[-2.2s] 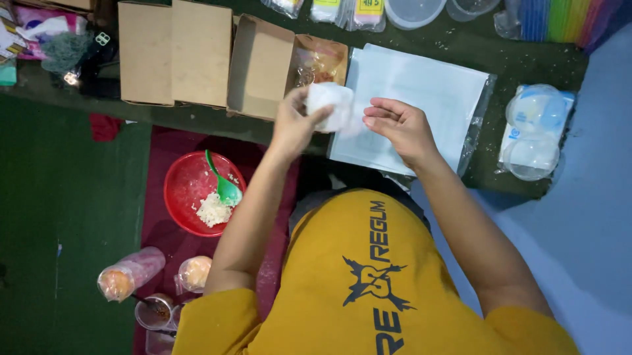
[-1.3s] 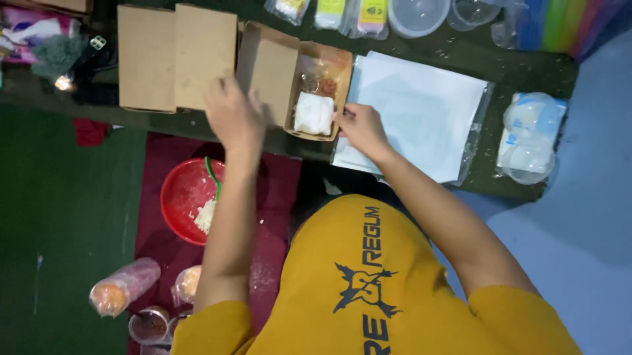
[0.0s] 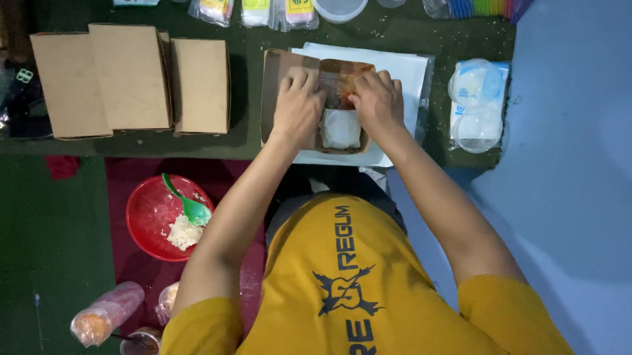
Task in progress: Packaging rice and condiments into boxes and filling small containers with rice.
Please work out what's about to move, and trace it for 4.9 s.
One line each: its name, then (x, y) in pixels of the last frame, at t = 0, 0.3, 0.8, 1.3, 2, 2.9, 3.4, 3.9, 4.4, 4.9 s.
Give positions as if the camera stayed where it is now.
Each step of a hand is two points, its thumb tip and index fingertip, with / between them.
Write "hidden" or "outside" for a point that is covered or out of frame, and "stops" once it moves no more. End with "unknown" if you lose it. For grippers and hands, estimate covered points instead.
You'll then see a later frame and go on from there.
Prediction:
brown cardboard meal box with food: (321, 104) (324, 99) (326, 101) (319, 97) (319, 102) (318, 98) (344, 92) (343, 98) (307, 84) (188, 74)
left hand: (318, 97)/(320, 95) (321, 76)/(322, 76) (326, 68)/(323, 68) (334, 118)/(333, 93) (305, 132)/(301, 105) (271, 131)/(270, 112) (371, 142)/(370, 118) (368, 147)/(352, 109) (333, 135)/(298, 98) (230, 113)/(187, 85)
right hand: (349, 95)/(356, 82) (355, 104)/(356, 91) (370, 101)/(349, 92) (358, 105)/(344, 92) (362, 113)/(347, 96) (380, 118)/(380, 94) (370, 121)/(377, 100) (362, 121)/(365, 112) (334, 123)/(336, 112) (222, 115)/(210, 96)

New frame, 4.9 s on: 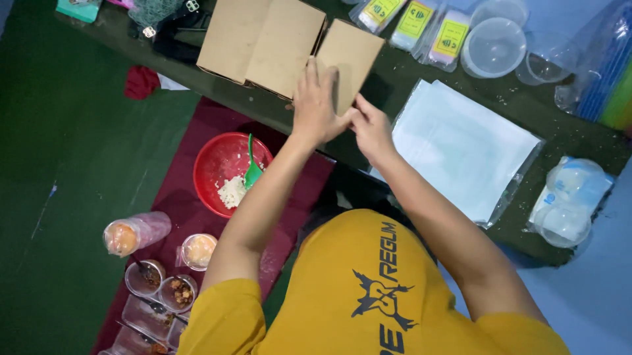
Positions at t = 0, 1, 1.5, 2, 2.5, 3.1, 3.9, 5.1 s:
brown cardboard meal box with food: (346, 64) (310, 60) stops
empty brown cardboard meal box: hidden hidden outside outside outside (395, 104) (401, 117) (368, 99)
left hand: (357, 111)/(334, 72) (336, 103)/(310, 65) outside unknown
right hand: (348, 109)/(344, 89) (361, 101)/(371, 68) (282, 29)/outside (281, 17)/outside (306, 38)/(316, 3) (406, 142)/(420, 121) (418, 143)/(426, 127) (383, 134)/(398, 122)

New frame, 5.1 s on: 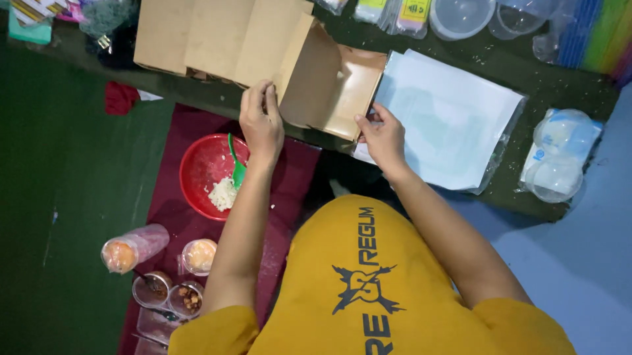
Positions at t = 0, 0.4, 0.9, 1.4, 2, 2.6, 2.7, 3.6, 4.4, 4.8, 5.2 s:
small clear plastic cup: (555, 178) (555, 178) (555, 178) (555, 178) (555, 178) (555, 178) (555, 178) (555, 178) (559, 179) (430, 132) (326, 192)
left hand: (270, 89)/(270, 80) (323, 128)/(328, 119) (334, 136)/(333, 137) (342, 126)/(346, 126) (346, 126)/(348, 123) (350, 126)/(350, 124) (349, 126)/(351, 124) (346, 128)/(352, 123) (354, 140)/(350, 117) (382, 170)/(373, 146) (351, 218)/(301, 194)
right hand: (358, 117)/(372, 103) (361, 128)/(369, 108) (359, 147)/(366, 140) (361, 127)/(363, 127) (359, 126)/(363, 132) (357, 126)/(363, 133) (357, 126)/(362, 132) (364, 134)/(366, 123) (536, 182)/(540, 183) (431, 152)/(431, 155) (344, 196)/(341, 200)

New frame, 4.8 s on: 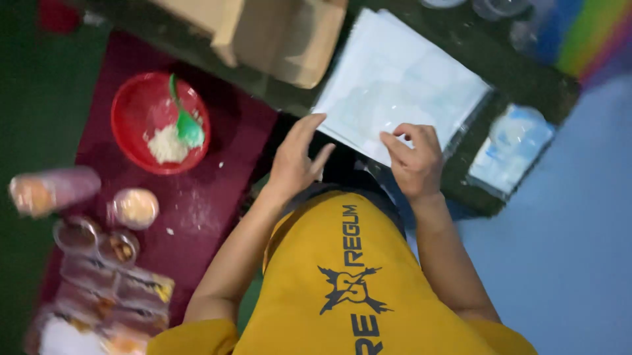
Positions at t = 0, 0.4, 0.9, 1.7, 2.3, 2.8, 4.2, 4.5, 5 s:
small clear plastic cup: (387, 110) (258, 164) (147, 217) (142, 253) (161, 247) (168, 241) (174, 229) (180, 229) (178, 232)
left hand: (332, 144)/(325, 116) (292, 190)/(238, 157) (195, 214)/(130, 205) (181, 239)/(131, 256) (192, 237)/(147, 251) (197, 234)/(153, 245) (236, 217)/(237, 216) (226, 221)/(228, 220) (238, 228)/(240, 225)
right hand: (384, 132)/(383, 136) (285, 166)/(282, 170) (168, 213)/(172, 213) (158, 246)/(149, 249) (170, 239)/(163, 240) (176, 236)/(169, 237) (180, 229)/(174, 228) (187, 229)/(181, 228) (187, 233)/(176, 232)

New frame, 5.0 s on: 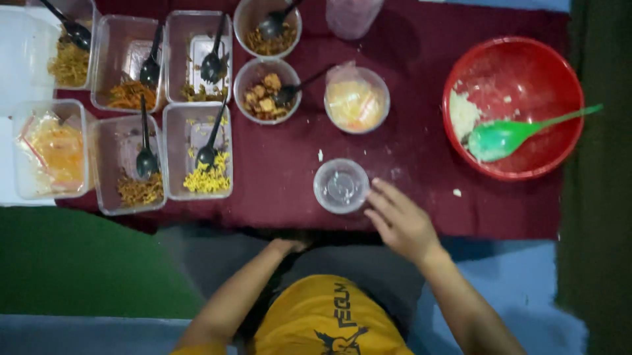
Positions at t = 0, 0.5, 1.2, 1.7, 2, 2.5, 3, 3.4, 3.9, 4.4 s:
small clear plastic cup: (341, 185) (341, 185) (290, 178) (288, 180) (288, 180) (288, 180) (288, 180) (288, 180) (301, 185) (312, 191)
red bowl of rice: (512, 107) (513, 107) (431, 199) (429, 194) (431, 194) (430, 190) (433, 188) (465, 180) stops
green plastic rice spoon: (513, 135) (513, 135) (513, 135) (434, 210) (430, 187) (401, 193) (412, 188) (455, 169) (370, 165) (341, 166)
left hand: (319, 236)/(313, 230) (346, 244)/(322, 194) (307, 213)/(270, 157) (370, 234)/(352, 187) (375, 239)/(354, 178) (376, 240)/(355, 175) (383, 241)/(356, 177) (412, 246)/(390, 179) (322, 208)/(278, 158) (328, 219)/(297, 169)
right hand: (366, 209)/(366, 194) (473, 174)/(475, 165) (372, 257)/(386, 235) (443, 217)/(465, 223) (453, 224)/(454, 204) (418, 243)/(411, 204) (425, 213)/(415, 196) (464, 209)/(462, 190) (381, 205)/(371, 182) (356, 208)/(344, 188)

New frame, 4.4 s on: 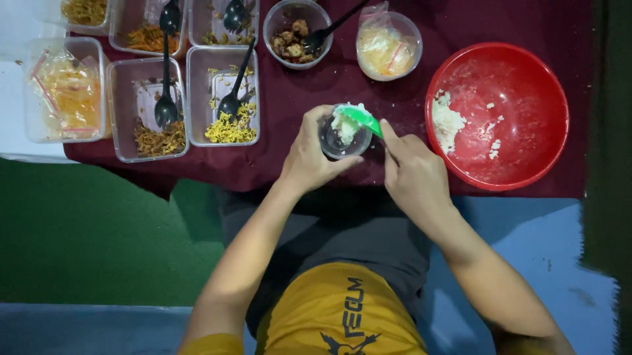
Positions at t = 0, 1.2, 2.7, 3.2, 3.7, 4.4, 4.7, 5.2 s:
green plastic rice spoon: (365, 120) (352, 132) (361, 139) (358, 139) (362, 147) stops
left hand: (361, 161)/(329, 109) (358, 160)/(322, 109) (355, 165)/(335, 104) (353, 167)/(340, 100) (359, 171)/(337, 106) (355, 168)/(338, 105) stops
right hand: (391, 147)/(380, 124) (383, 154)/(367, 135) (384, 149)/(385, 156) (384, 153)/(380, 148) (386, 159)/(380, 156) (385, 156)/(380, 154) (387, 157)/(382, 154) (389, 155)/(386, 150)

